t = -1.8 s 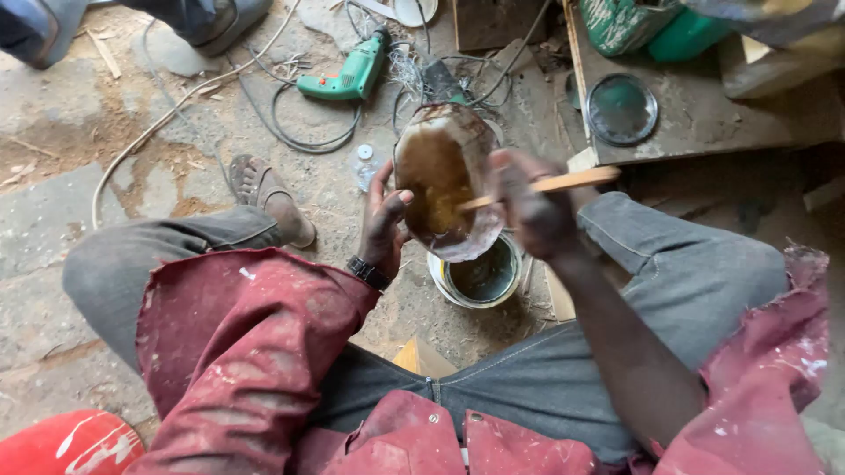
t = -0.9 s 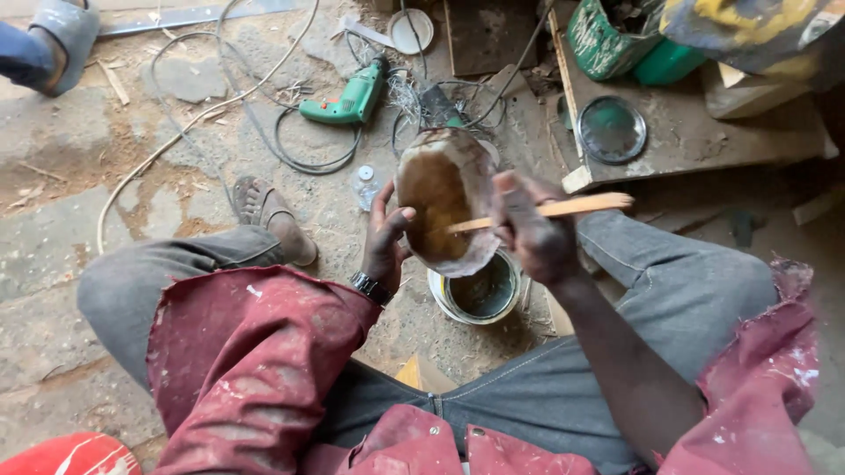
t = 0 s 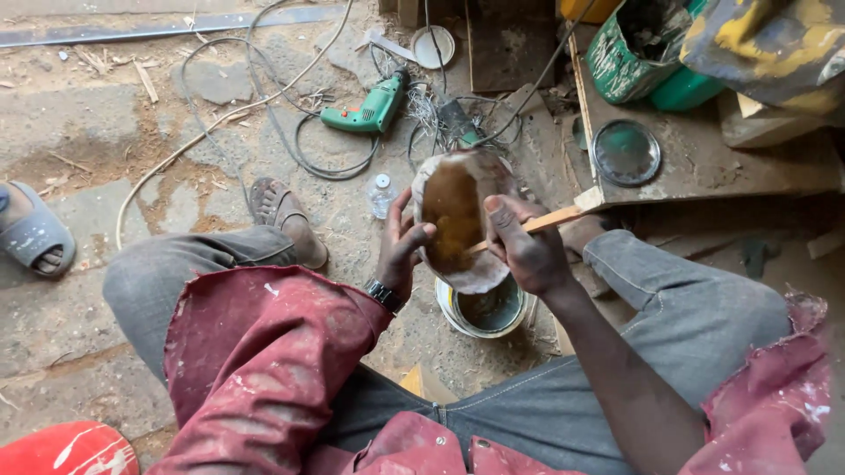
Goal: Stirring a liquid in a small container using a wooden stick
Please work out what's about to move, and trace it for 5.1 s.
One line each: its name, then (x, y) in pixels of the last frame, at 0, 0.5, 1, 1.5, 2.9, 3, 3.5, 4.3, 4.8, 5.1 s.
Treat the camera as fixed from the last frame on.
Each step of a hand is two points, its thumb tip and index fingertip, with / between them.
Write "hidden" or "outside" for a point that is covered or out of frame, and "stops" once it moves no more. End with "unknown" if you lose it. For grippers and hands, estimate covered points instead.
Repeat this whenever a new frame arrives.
wooden stirring stick: (531, 226) (558, 228) (533, 233) (527, 232) (541, 224) (560, 223) (527, 223) (544, 222) (536, 220) (558, 214)
right hand: (487, 199)/(489, 244) (523, 186)/(517, 244) (492, 201)/(490, 245) (491, 204)/(490, 247) (510, 188)/(504, 239) (540, 177)/(527, 231) (497, 190)/(493, 233) (517, 184)/(505, 232) (504, 188)/(498, 228) (532, 175)/(514, 220)

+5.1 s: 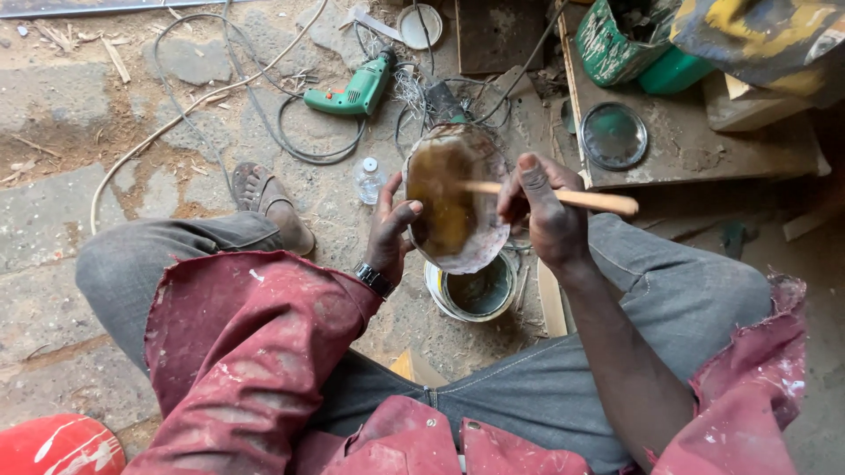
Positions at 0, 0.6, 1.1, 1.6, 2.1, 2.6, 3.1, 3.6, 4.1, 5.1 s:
wooden stirring stick: (549, 195) (527, 193) (512, 199) (557, 203) (523, 202) (542, 211) (537, 214) (525, 217) (573, 215) (532, 205)
right hand: (524, 155)/(505, 202) (511, 155)/(493, 191) (495, 164)/(484, 201) (546, 155)/(521, 212) (492, 168)/(492, 216) (510, 167)/(507, 226) (502, 180)/(504, 227) (487, 182)/(486, 233) (545, 168)/(539, 218) (500, 171)/(502, 219)

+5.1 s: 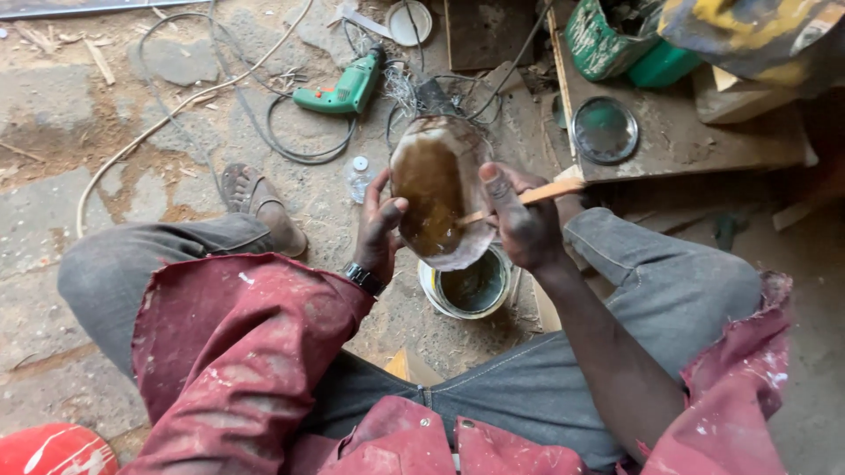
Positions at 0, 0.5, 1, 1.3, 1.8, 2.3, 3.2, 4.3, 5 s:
cut plastic container of brown liquid: (444, 193) (448, 203) (448, 201) (450, 198) (455, 205) (453, 205) (452, 205) (449, 194) (448, 198)
wooden stirring stick: (520, 201) (542, 210) (496, 217) (511, 221) (500, 218) (523, 199) (538, 215) (547, 205) (510, 223)
left hand: (404, 201)/(389, 171) (415, 206)/(392, 171) (415, 208)/(394, 167) (414, 203)/(399, 168) (417, 211)/(403, 173) (414, 212)/(402, 172) (414, 213)/(398, 172) (412, 208)/(394, 165) (412, 217)/(386, 159)
right hand: (487, 167)/(490, 215) (506, 166)/(508, 218) (452, 190)/(458, 230) (467, 201)/(466, 222) (454, 187)/(468, 240) (494, 158)/(488, 216) (503, 173)/(490, 236) (512, 174)/(498, 183) (477, 188)/(466, 214)

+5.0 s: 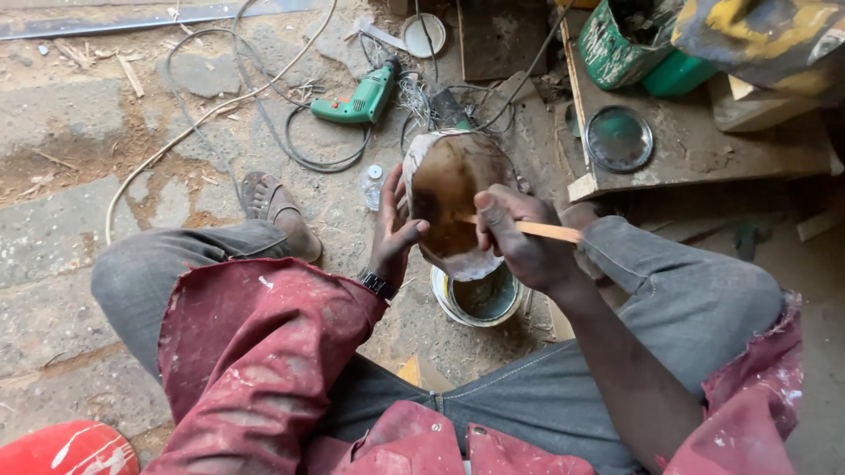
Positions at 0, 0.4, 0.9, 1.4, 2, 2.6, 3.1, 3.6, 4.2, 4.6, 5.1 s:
cut plastic container of brown liquid: (459, 203) (457, 198) (455, 195) (458, 196) (449, 202) (428, 174) (431, 168) (434, 167) (445, 187) (437, 179) (436, 177)
wooden stirring stick: (520, 227) (511, 229) (537, 219) (512, 221) (566, 200) (554, 196) (558, 198) (536, 215) (556, 197) (516, 222) (517, 217)
left hand: (424, 222)/(399, 165) (425, 224)/(387, 166) (427, 222)/(388, 167) (424, 202)/(413, 174) (431, 196)/(397, 161) (385, 188)/(370, 120) (396, 215)/(344, 113) (406, 212)/(350, 118) (409, 193)/(393, 153) (403, 190)/(377, 158) (405, 191)/(377, 161)
right hand: (488, 193)/(477, 219) (473, 197)/(472, 238) (495, 187)/(491, 230) (478, 189)/(474, 229) (547, 158)/(516, 201) (563, 161)/(510, 192) (584, 170)/(519, 199) (521, 180)/(490, 217) (558, 149)/(517, 201) (481, 186)/(478, 234) (484, 179)/(479, 223)

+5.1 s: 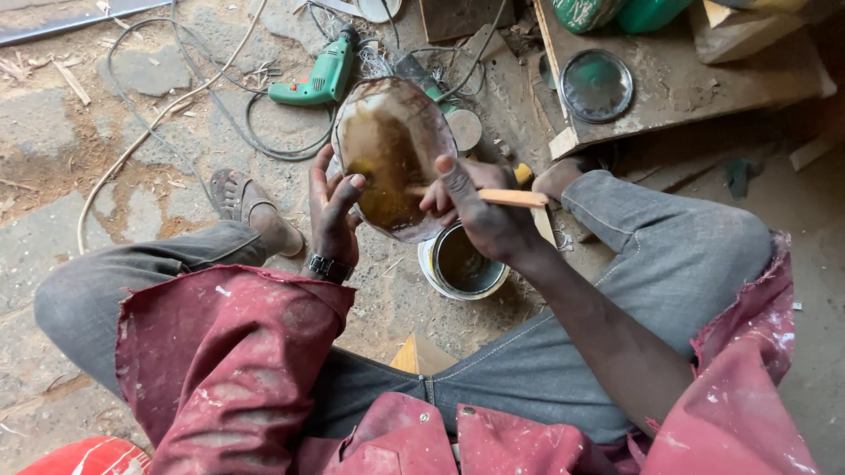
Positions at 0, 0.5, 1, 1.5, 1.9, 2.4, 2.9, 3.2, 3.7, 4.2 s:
cut plastic container of brown liquid: (395, 158) (407, 163) (397, 160) (394, 161) (396, 158) (409, 166) (398, 161) (396, 162) (403, 166) (406, 173)
wooden stirring stick: (475, 195) (490, 178) (487, 181) (471, 196) (489, 183) (513, 165) (490, 177) (481, 189) (507, 166) (490, 181)
left hand: (360, 178)/(330, 147) (368, 178)/(344, 145) (362, 176)/(334, 148) (360, 179)/(335, 151) (362, 177)/(333, 147) (370, 181)/(346, 149) (363, 178)/(337, 149) (364, 182)/(333, 151) (363, 181)/(343, 144) (370, 186)/(349, 154)
right hand: (434, 158)/(437, 206) (485, 126)/(465, 189) (479, 128)/(462, 193) (430, 160)/(437, 215) (459, 140)/(455, 194) (498, 117)/(482, 175) (480, 127)/(468, 189) (449, 148)/(448, 200) (526, 109)/(500, 169) (445, 147)/(452, 203)

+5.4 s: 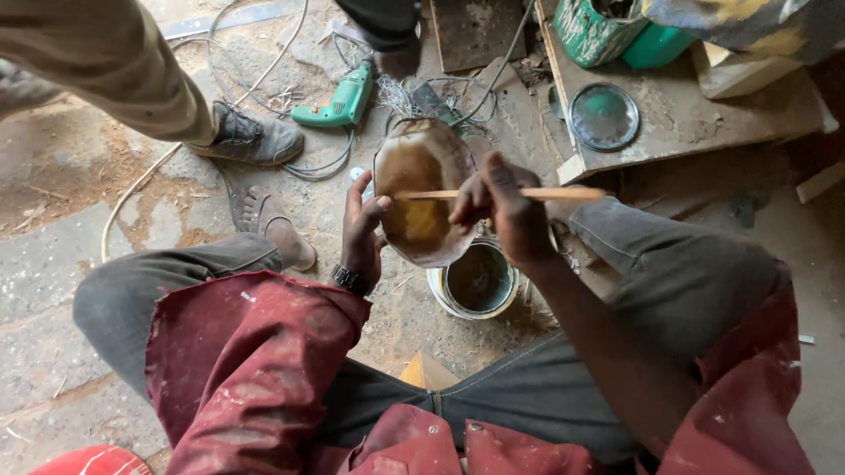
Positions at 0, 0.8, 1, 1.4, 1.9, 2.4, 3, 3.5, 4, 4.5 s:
wooden stirring stick: (502, 194) (511, 190) (500, 198) (531, 183) (506, 203) (537, 183) (509, 194) (488, 211) (496, 195) (509, 189)
right hand: (492, 147)/(478, 202) (495, 146)/(482, 197) (456, 167)/(458, 217) (529, 133)/(515, 182) (473, 165)/(469, 216) (522, 137)/(505, 190) (495, 145)/(484, 201) (439, 180)/(440, 235) (487, 150)/(474, 201) (500, 143)/(493, 190)

